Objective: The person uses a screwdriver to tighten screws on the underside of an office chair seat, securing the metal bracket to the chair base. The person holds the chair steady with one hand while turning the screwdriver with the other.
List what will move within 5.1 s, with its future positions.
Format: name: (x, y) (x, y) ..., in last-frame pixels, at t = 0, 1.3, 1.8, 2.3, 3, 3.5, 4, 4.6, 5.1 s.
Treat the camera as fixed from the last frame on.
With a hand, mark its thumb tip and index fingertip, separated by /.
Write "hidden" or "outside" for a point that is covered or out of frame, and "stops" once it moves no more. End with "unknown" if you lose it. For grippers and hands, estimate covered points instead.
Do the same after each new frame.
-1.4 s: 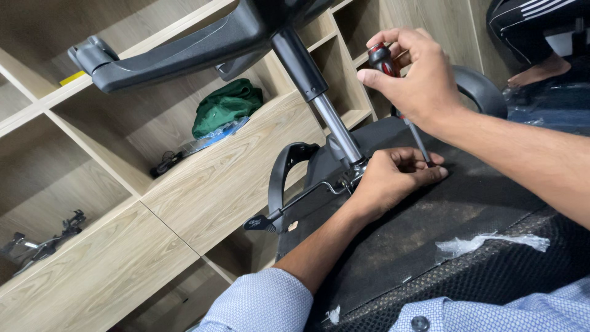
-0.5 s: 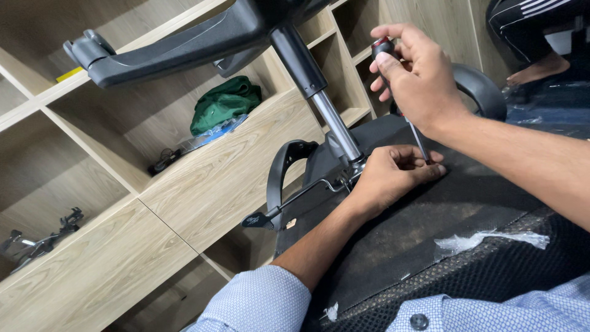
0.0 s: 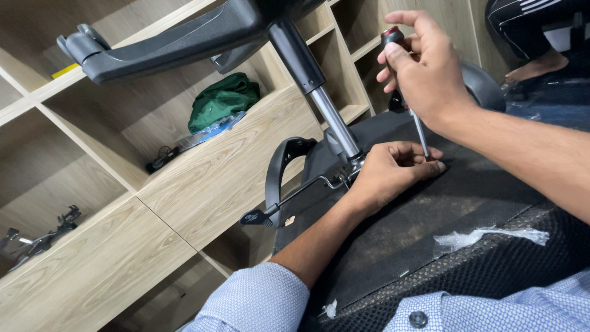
red and black screwdriver: (407, 95) (394, 92) (398, 95) (392, 95) (426, 72) (369, 92) (362, 110) (325, 126) (319, 135)
left hand: (440, 168)/(441, 159) (443, 170)/(441, 162) (439, 169)/(440, 158) (443, 169)/(429, 170) (404, 156)/(397, 146) (352, 169)/(354, 161) (340, 204)/(340, 194) (341, 207)/(339, 183) (338, 211)/(335, 188)
right hand: (386, 50)/(383, 26) (362, 80)/(369, 37) (371, 76)/(375, 34) (362, 80)/(375, 56) (426, 12)/(431, 14) (357, 58)/(366, 40) (344, 74)/(350, 43) (305, 97)/(311, 62) (296, 107)/(303, 73)

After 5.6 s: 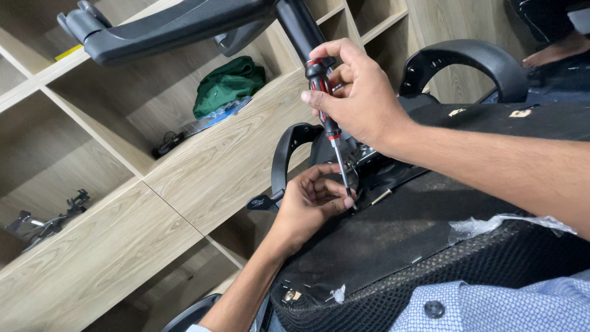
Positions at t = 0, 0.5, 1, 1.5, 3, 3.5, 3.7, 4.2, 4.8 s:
red and black screwdriver: (332, 127) (331, 128) (333, 132) (336, 137) (319, 139) stops
left hand: (350, 203)/(345, 170) (351, 202)/(341, 160) (351, 203)/(339, 159) (353, 202)/(344, 167) (351, 199)/(353, 187) stops
right hand: (305, 97)/(312, 62) (304, 98)/(310, 64) (300, 109)/(310, 72) (308, 116)/(313, 82) (298, 98)/(286, 84) (289, 107)/(283, 84) (282, 124)/(286, 86) (288, 116)/(290, 81) (291, 108)/(280, 77)

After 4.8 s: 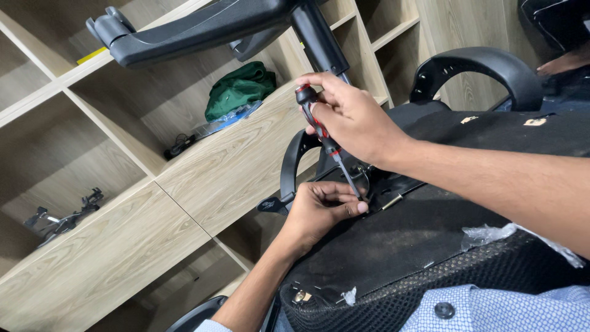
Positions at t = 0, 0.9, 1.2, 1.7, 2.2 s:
red and black screwdriver: (330, 144) (335, 144) (338, 145) (342, 141) (338, 144)
right hand: (304, 112)/(294, 82) (307, 112)/(300, 83) (306, 118)/(308, 88) (312, 111)/(313, 84) (306, 114)/(306, 88)

